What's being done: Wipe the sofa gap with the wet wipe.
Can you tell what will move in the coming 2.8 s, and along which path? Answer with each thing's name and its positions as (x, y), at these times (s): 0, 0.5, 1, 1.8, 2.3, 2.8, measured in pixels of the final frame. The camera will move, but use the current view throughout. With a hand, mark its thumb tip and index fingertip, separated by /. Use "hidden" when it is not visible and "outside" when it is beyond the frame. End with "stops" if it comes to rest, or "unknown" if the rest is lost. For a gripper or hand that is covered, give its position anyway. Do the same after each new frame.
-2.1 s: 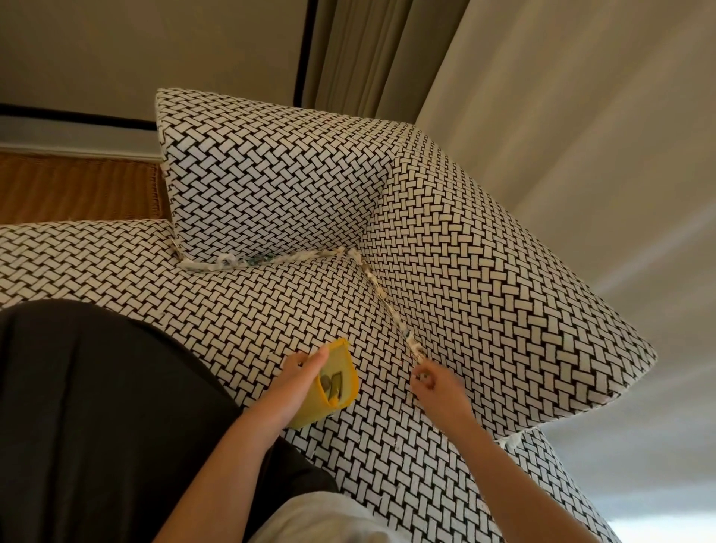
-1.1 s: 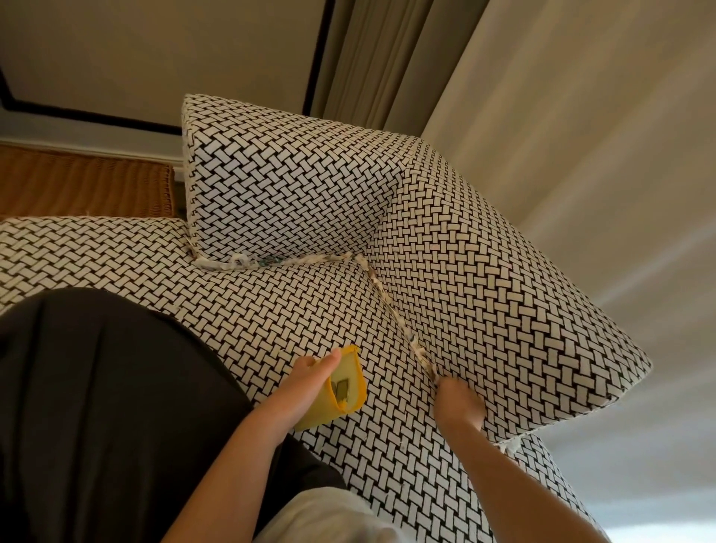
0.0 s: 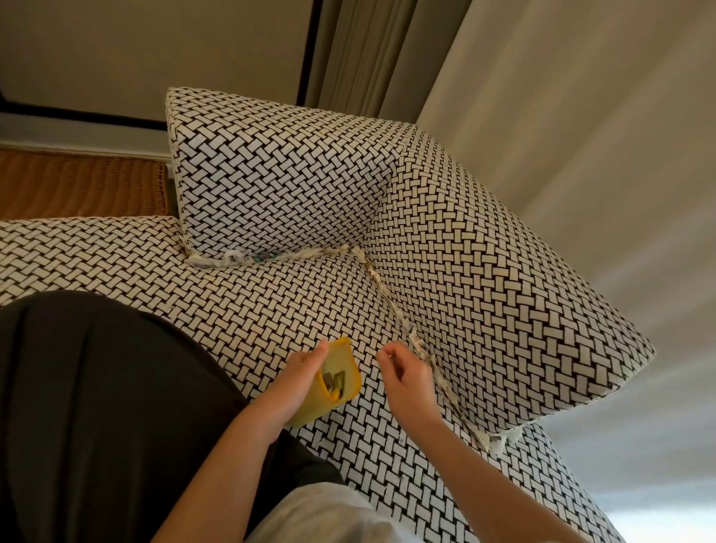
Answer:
right hand: (378, 355)/(374, 366) (449, 395)/(445, 394) (451, 400)/(449, 396) (365, 339)/(355, 351) (434, 384)/(430, 388) (463, 414)/(460, 406)

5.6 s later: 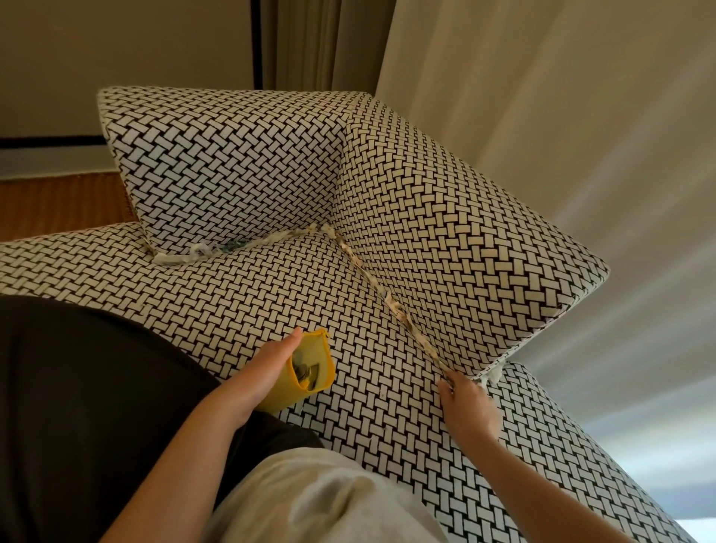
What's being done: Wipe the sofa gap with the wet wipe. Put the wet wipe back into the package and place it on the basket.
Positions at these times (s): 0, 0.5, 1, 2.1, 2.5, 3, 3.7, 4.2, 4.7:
yellow zip pouch: hidden hidden (299, 374) (300, 370) (276, 346) (215, 300) (118, 245) (116, 272) (110, 269)
right hand: (440, 375)/(445, 371) (443, 379)/(449, 372) (443, 383)/(448, 370) (352, 337)/(353, 351) (307, 302)/(291, 314) (213, 295)/(210, 316) (132, 199)/(124, 214) (40, 198)/(49, 219) (69, 200)/(64, 207)

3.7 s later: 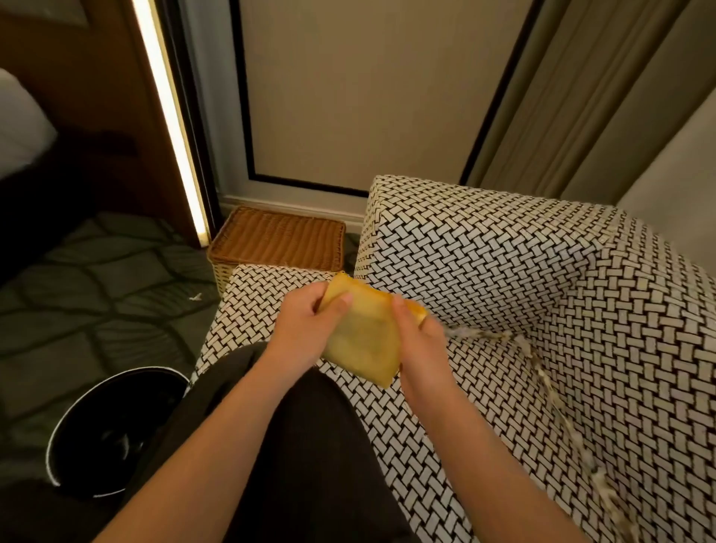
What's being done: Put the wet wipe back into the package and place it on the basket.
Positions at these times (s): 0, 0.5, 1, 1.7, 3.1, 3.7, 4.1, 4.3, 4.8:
yellow zip pouch: (367, 330) (362, 358) (357, 350) (348, 327) (315, 284) (282, 307) (280, 279) (281, 258) (300, 249)
left hand: (348, 291)/(347, 309) (357, 313)/(352, 324) (350, 303)/(341, 324) (329, 279)/(337, 299) (275, 255)/(287, 265) (253, 286)/(254, 285) (255, 265)/(257, 263) (259, 252)/(252, 244) (266, 239)/(269, 239)
right hand: (393, 293)/(380, 303) (332, 276)/(331, 293) (346, 278)/(343, 285) (375, 284)/(363, 283) (331, 269)/(327, 274) (285, 288)/(289, 289) (287, 266)/(288, 264) (291, 249)/(293, 244) (301, 246)/(311, 236)

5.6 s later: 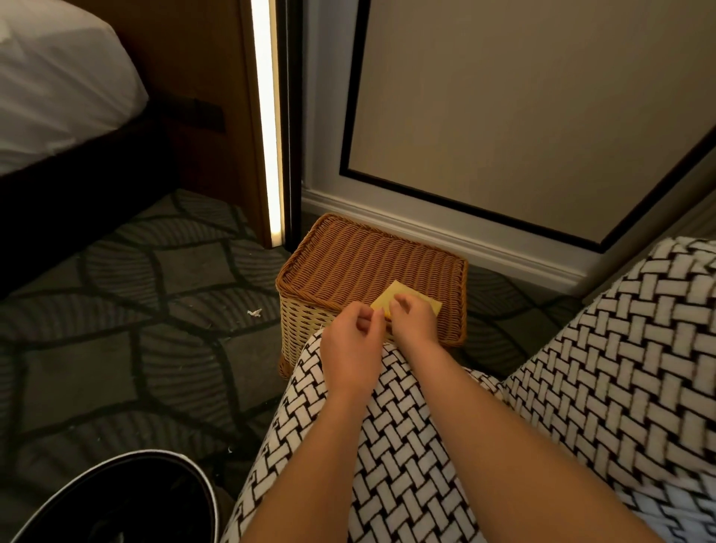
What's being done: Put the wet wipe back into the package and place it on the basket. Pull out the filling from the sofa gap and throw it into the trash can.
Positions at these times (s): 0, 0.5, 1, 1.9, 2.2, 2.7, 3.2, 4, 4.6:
left hand: (381, 305)/(382, 319) (361, 388)/(362, 384) outside/(424, 531) outside/(561, 522) outside/(552, 516) (569, 524)/(561, 522) (559, 540)/(551, 529) outside/(570, 525) outside
right hand: (395, 298)/(398, 290) (412, 366)/(398, 358) (458, 531)/(433, 524) outside outside outside/(616, 533) outside outside outside

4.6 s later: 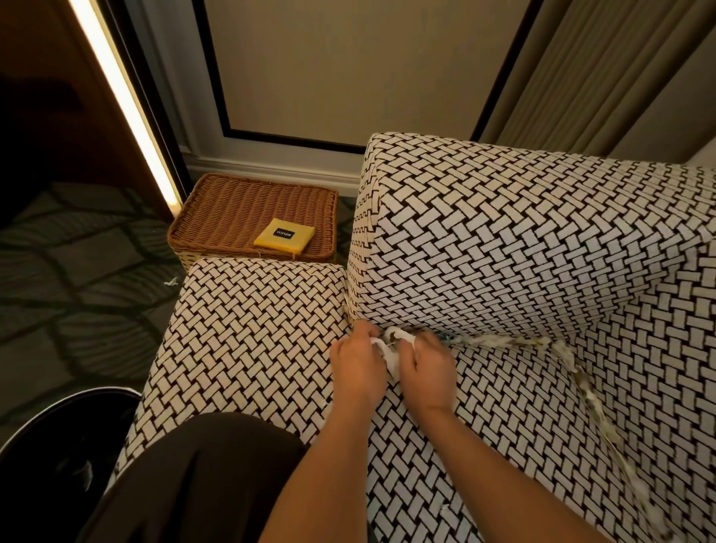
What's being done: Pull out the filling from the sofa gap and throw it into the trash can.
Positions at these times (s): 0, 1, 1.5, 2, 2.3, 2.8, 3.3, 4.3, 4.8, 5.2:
white tissue filling scraps: (390, 349) (379, 360) (380, 377) (408, 360) (399, 366) (422, 380) (278, 356) (105, 414) (79, 479) (79, 479)
left hand: (369, 341)/(381, 332) (375, 389)/(352, 354) (371, 410)/(362, 374) (355, 383)/(372, 389) (366, 368)/(371, 381) (338, 368)/(362, 394) (222, 286)/(235, 334) (8, 422)/(36, 429) (33, 435)/(53, 444) (70, 403)/(88, 403)
right hand: (406, 338)/(403, 360) (379, 358)/(388, 340) (390, 349)/(392, 356) (409, 347)/(413, 340) (390, 355)/(398, 356) (403, 360)/(410, 385) (300, 298)/(288, 329) (82, 401)/(77, 413) (97, 403)/(110, 416) (109, 363)/(115, 362)

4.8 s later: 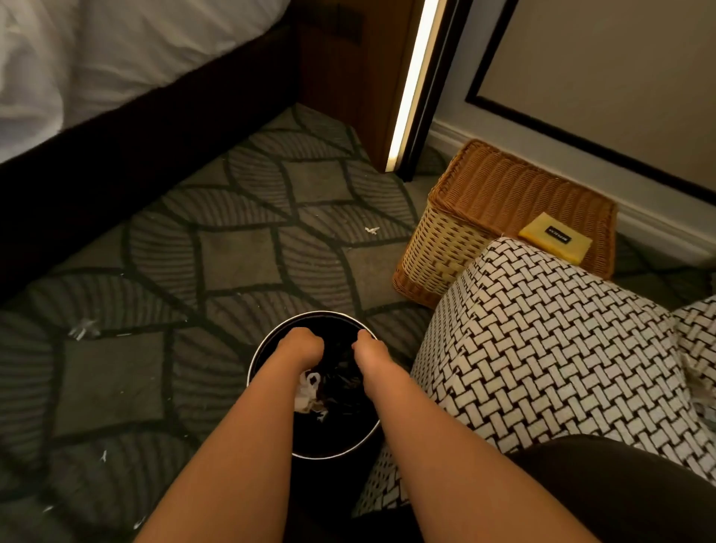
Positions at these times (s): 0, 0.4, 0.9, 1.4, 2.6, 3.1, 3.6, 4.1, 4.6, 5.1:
left hand: (311, 339)/(317, 353) (388, 340)/(390, 344) (563, 367)/(549, 392) outside (701, 410)/(700, 344) (700, 406)/(695, 338) (704, 405)/(696, 343) (712, 420)/(702, 366) outside/(705, 366) outside/(697, 364)
right hand: (358, 334)/(352, 347) (415, 313)/(406, 310) (629, 365)/(610, 354) outside outside outside outside outside outside outside

